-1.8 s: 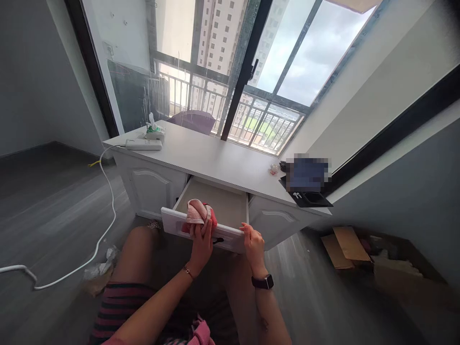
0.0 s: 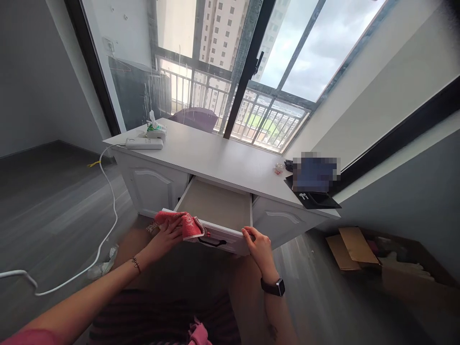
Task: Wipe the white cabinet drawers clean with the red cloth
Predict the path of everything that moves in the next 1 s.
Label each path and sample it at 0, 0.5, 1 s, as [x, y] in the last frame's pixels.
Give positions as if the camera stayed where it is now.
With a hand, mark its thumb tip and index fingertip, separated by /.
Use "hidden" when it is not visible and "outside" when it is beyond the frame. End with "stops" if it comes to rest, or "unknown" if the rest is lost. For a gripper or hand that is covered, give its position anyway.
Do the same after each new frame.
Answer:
red cloth: [183, 225] [221, 238] [178, 225]
left hand: [174, 237]/[188, 234] [216, 248]/[231, 243] [165, 235]/[182, 234]

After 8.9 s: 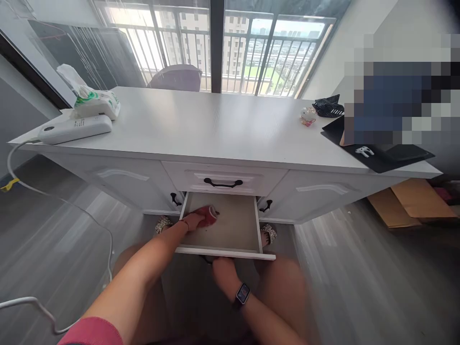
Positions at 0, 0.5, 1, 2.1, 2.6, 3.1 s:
red cloth: hidden [199, 233] [180, 296] [243, 265] [248, 269] hidden

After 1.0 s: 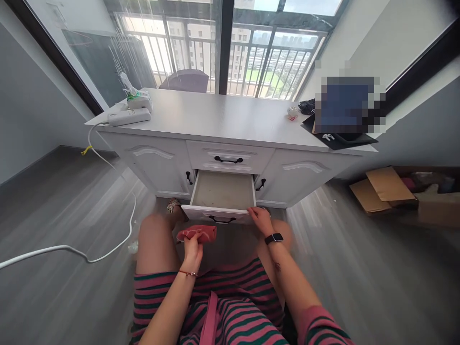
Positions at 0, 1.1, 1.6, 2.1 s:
red cloth: [198, 234] [242, 216] [246, 223] hidden
left hand: [197, 229]/[192, 227] [251, 215]/[247, 214] [250, 222]/[246, 216] unknown

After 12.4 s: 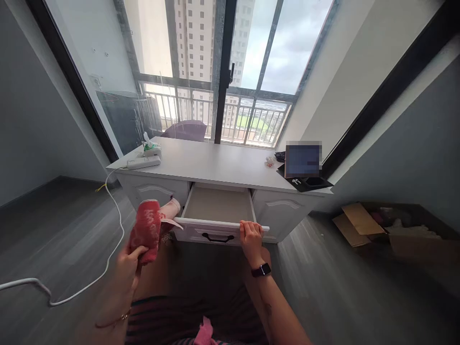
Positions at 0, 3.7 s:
right hand: [242, 225]/[239, 223] [230, 235]/[226, 230]

